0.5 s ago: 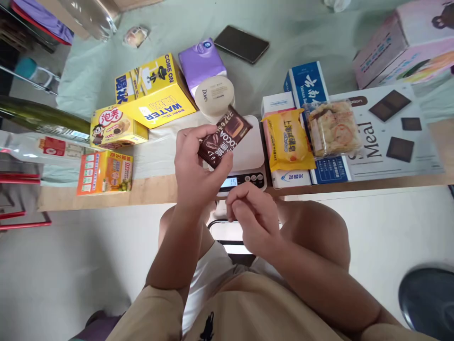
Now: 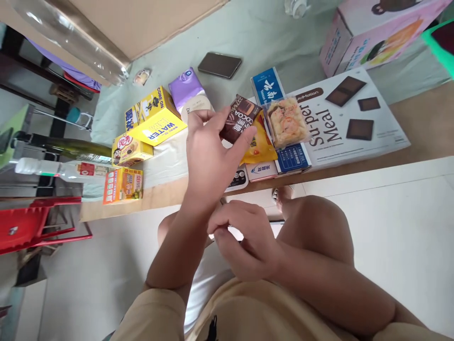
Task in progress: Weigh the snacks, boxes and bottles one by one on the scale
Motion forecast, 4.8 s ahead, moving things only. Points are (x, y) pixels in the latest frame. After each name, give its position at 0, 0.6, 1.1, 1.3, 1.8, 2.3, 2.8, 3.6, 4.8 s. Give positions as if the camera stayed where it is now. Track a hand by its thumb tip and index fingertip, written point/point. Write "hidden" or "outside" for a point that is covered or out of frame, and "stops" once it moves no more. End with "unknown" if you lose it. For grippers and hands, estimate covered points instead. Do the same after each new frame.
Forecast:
brown cocoa biscuit packet: (240, 118) (259, 129) (262, 131) (262, 131) (256, 140) (257, 143) (254, 129) (252, 135) (252, 135)
clear-wrapped pastry snack: (287, 122) (287, 122) (287, 122) (287, 122) (284, 124) (287, 125) (286, 124) (282, 130) (282, 130)
left hand: (251, 129)/(236, 111) (252, 151)/(253, 134) (241, 145)/(237, 128) (238, 141)/(234, 132) (240, 139)/(240, 132) (259, 180)/(257, 147) (253, 159)/(255, 133) (190, 166)/(194, 171) (159, 127)/(182, 119)
right hand: (220, 229)/(216, 242) (229, 237)/(226, 250) (301, 191)/(297, 195) (321, 127)/(319, 99) (293, 128)/(289, 117) (291, 134)/(286, 123) (290, 135)/(282, 120) (246, 191)/(236, 183) unknown

